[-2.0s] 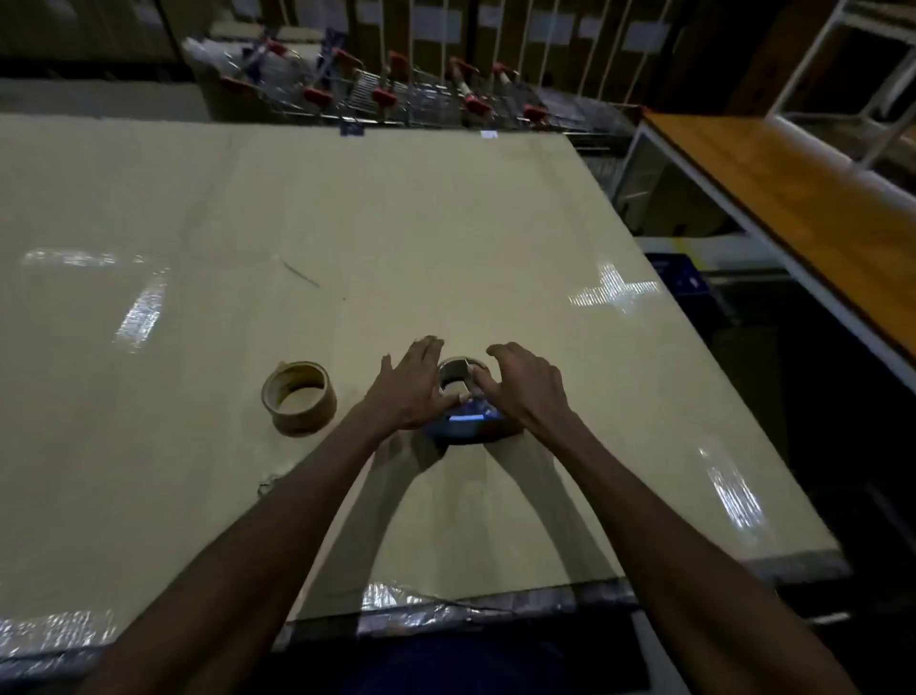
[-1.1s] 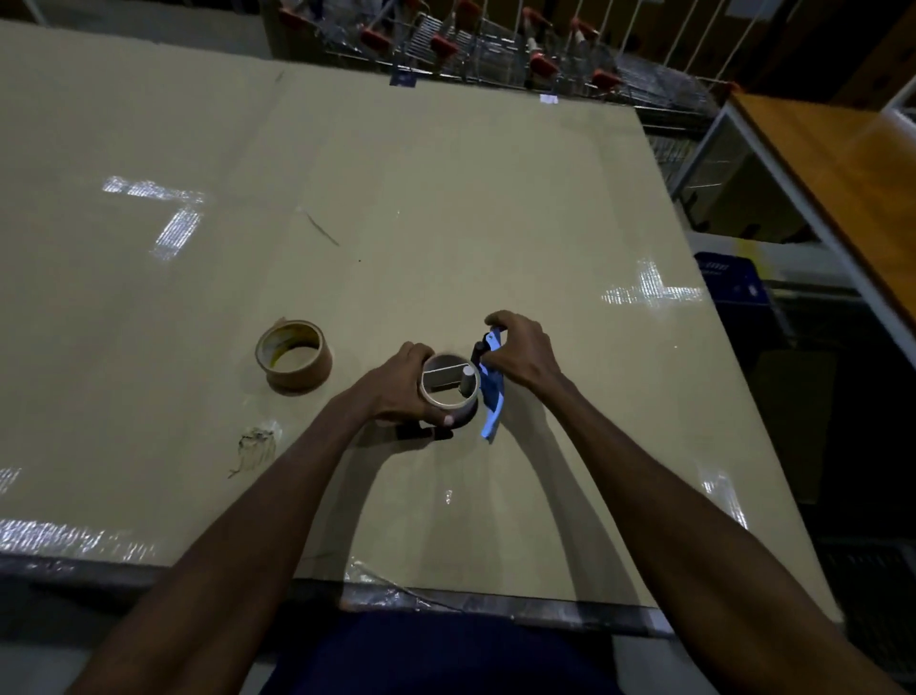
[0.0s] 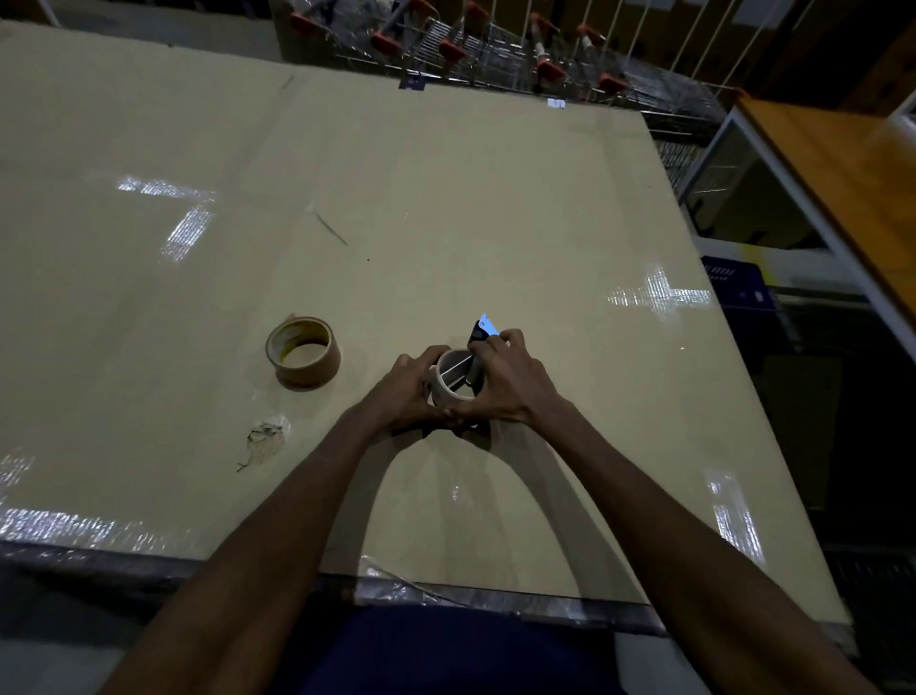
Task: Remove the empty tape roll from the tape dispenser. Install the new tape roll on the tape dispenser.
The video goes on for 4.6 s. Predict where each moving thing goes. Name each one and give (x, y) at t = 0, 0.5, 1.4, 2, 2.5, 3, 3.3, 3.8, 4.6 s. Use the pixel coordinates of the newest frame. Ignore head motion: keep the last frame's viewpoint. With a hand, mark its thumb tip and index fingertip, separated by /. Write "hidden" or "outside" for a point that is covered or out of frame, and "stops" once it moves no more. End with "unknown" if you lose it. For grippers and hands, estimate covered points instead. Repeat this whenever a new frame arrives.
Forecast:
empty whitish tape core: (457, 378) (473, 394) (481, 384) (479, 382) (487, 312) (341, 332) (237, 354) (220, 365) (220, 365)
brown packing tape roll: (302, 351) (302, 351) (302, 351) (302, 351) (302, 351) (302, 351) (302, 351) (310, 351) (385, 346)
left hand: (459, 420)/(452, 351) (419, 385)/(437, 328) (462, 349)/(441, 354) (446, 349)/(443, 345) (455, 367)/(440, 323) (318, 314)/(314, 333) (201, 342)/(210, 355) (185, 359)/(186, 368) (327, 292)/(345, 315)
right hand: (450, 409)/(476, 366) (487, 422)/(465, 363) (463, 414)/(491, 364) (477, 412)/(471, 351) (484, 337)/(497, 278) (342, 370)/(345, 286) (289, 371)/(280, 317) (323, 337)/(334, 323) (381, 317)/(377, 311)

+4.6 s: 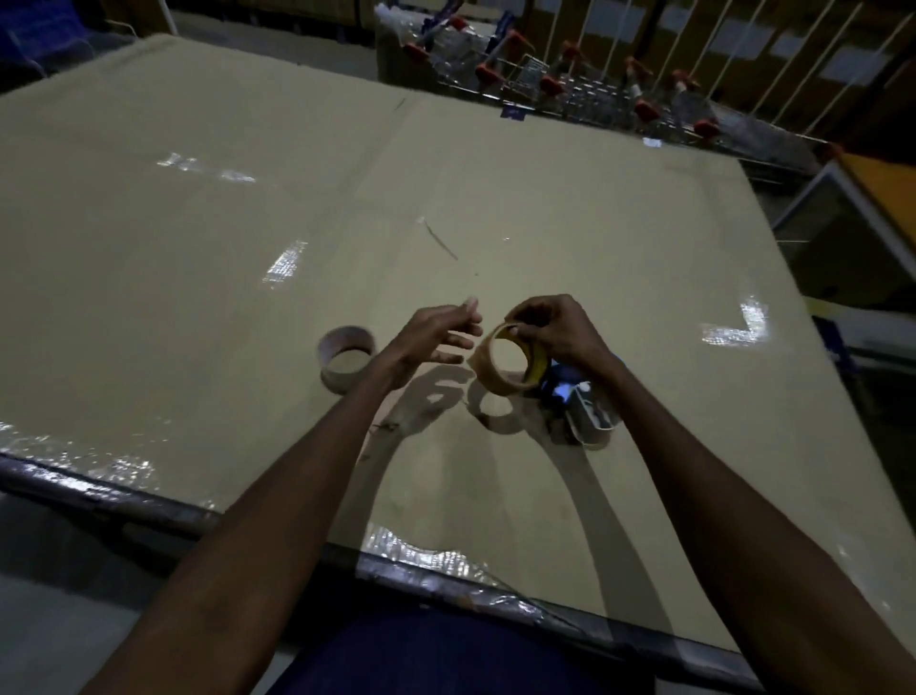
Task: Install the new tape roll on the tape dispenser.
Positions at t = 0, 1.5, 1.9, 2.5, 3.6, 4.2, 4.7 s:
blue tape dispenser: (580, 404) (580, 404) (580, 404) (580, 404) (588, 393) (597, 394) (591, 407)
brown packing tape roll: (510, 360) (617, 371) (610, 388) (610, 402) (601, 412) (582, 399) (566, 385)
left hand: (474, 302)/(479, 325) (574, 373)/(571, 365) (572, 380)/(566, 380) (572, 374)/(577, 376) (613, 403)/(568, 379) (586, 372)/(571, 374) (574, 358)/(557, 365)
right hand: (513, 331)/(508, 325) (638, 349)/(635, 348) (639, 369)/(638, 368) (645, 393)/(646, 392) (640, 414)/(638, 413) (628, 401)/(626, 392) (621, 365)/(621, 352)

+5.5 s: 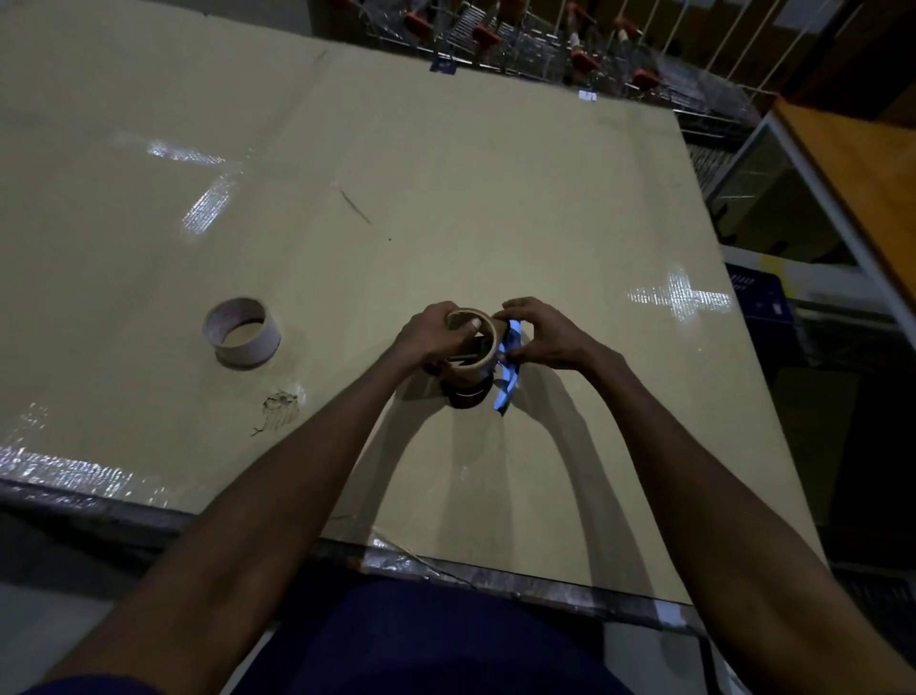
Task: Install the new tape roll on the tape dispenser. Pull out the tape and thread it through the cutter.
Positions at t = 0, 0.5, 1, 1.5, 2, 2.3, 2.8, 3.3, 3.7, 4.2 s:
blue tape dispenser: (491, 368) (487, 368) (489, 372) (490, 375) (487, 373) (477, 385) (476, 383) (474, 384) (468, 345) (461, 357)
brown packing tape roll: (468, 345) (464, 341) (469, 342) (466, 360) (465, 359) (470, 356) (469, 352) (467, 353) (467, 312) (460, 324)
left hand: (477, 321)/(463, 327) (472, 314)/(457, 323) (475, 315)/(457, 323) (470, 322)/(449, 352) (464, 321)/(436, 329) (478, 316)/(462, 309) (483, 377)/(484, 322) (475, 379)/(485, 326) (472, 353)/(449, 287) (461, 350)/(453, 302)
right hand: (508, 358)/(498, 321) (498, 356)/(495, 329) (493, 326)/(500, 351) (489, 351)/(495, 329) (483, 356)/(498, 332) (513, 356)/(509, 343) (497, 369)/(504, 366) (502, 365)/(498, 368) (493, 348)/(488, 348) (491, 357)/(490, 363)

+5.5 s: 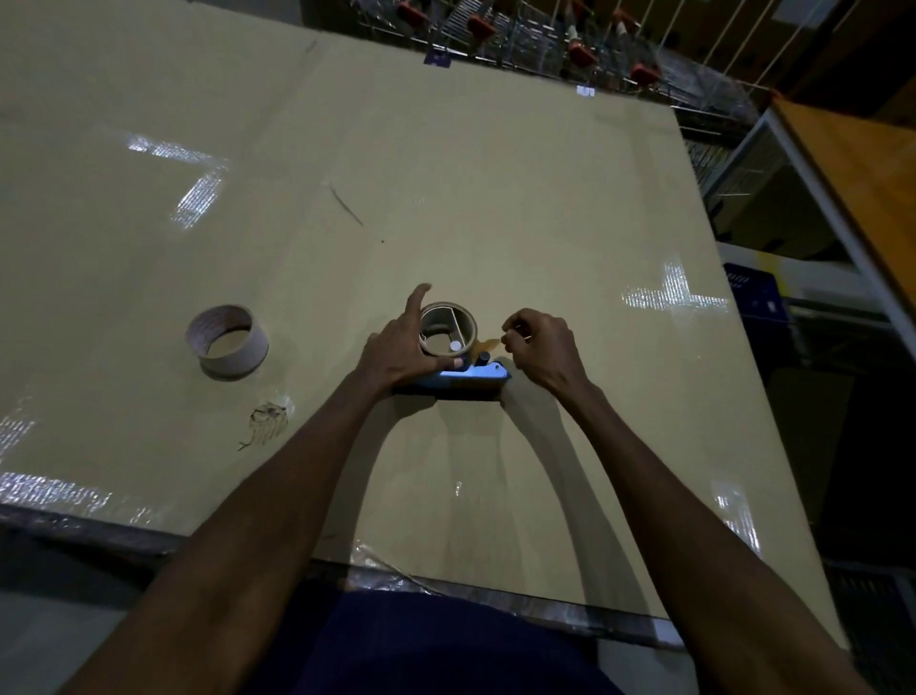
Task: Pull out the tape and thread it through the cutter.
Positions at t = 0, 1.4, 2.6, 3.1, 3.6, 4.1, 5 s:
left hand: (468, 360)/(431, 289) (458, 363)/(435, 296) (456, 373)/(441, 325) (450, 367)/(455, 306) (462, 353)/(438, 298) (464, 354)/(422, 320) (460, 365)/(429, 316)
right hand: (512, 334)/(506, 333) (507, 345)/(485, 342) (498, 345)/(501, 334) (480, 346)/(484, 318) (463, 350)/(485, 338) (473, 338)/(487, 349) (472, 349)/(459, 295)

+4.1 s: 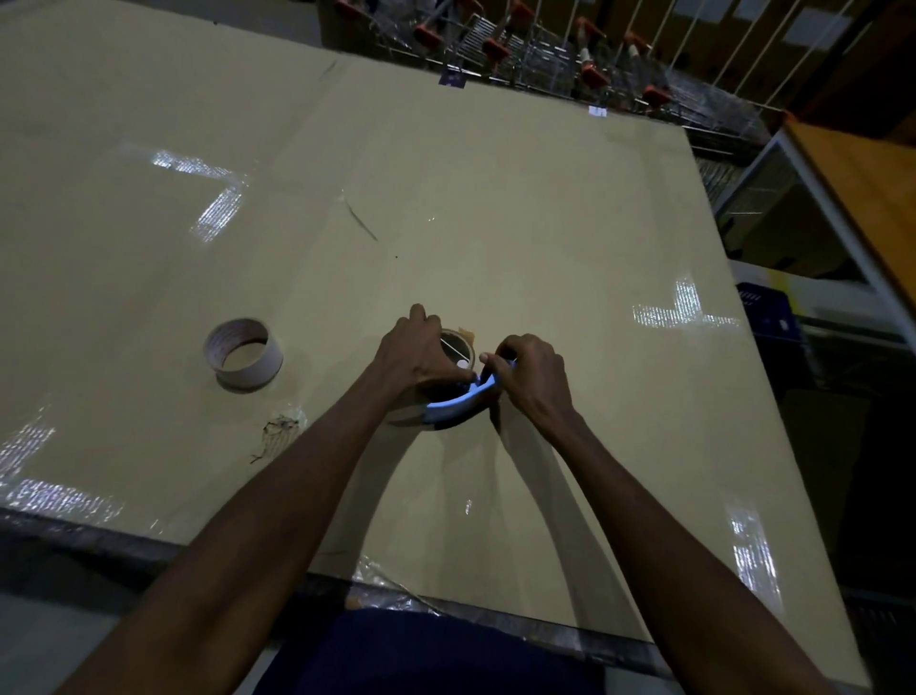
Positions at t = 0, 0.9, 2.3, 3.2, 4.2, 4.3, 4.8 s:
blue tape dispenser: (457, 387) (460, 391) (464, 383) (461, 408) stops
brown packing tape roll: (448, 357) (449, 361) (460, 350) (469, 371) (462, 370) stops
left hand: (476, 371)/(434, 336) (471, 383)/(441, 333) (466, 381)/(461, 320) (484, 381)/(456, 325) (466, 404)/(442, 337) (477, 405)/(442, 340) (478, 398)/(444, 350)
right hand: (484, 356)/(499, 366) (483, 367)/(471, 312) (510, 356)/(505, 355) (535, 350)/(526, 347) (534, 361)/(517, 353) (533, 361)/(517, 354) (517, 366)/(509, 352)

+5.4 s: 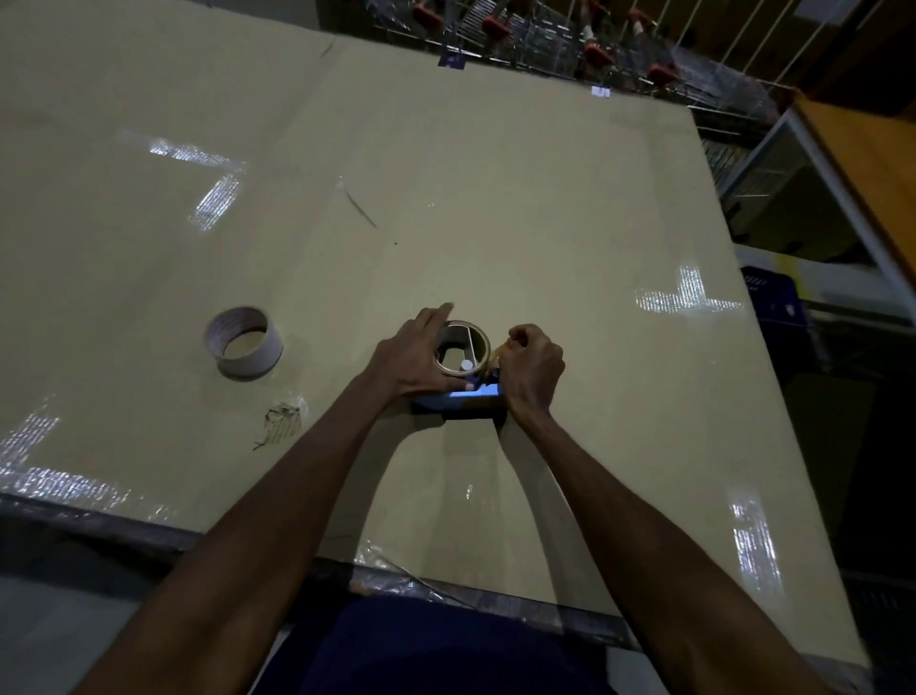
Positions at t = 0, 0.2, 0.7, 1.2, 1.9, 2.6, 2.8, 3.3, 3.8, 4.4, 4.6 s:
brown packing tape roll: (461, 351) (460, 355) (458, 357) (455, 362) (456, 370) stops
left hand: (474, 382)/(450, 310) (473, 384)/(457, 324) (450, 390)/(468, 323) (456, 396)/(463, 327) (456, 398)/(469, 354) (487, 415)/(471, 349) (483, 414)/(473, 354) (480, 416)/(476, 360) (483, 409)/(477, 363) stops
right hand: (515, 346)/(509, 334) (515, 346)/(511, 332) (511, 349)/(504, 339) (523, 342)/(515, 338) (517, 341)/(508, 331) (509, 341)/(487, 344) (518, 359)/(508, 366) (546, 337)/(511, 341) (530, 339)/(503, 335) (519, 350)/(504, 342) (529, 354)/(511, 333)

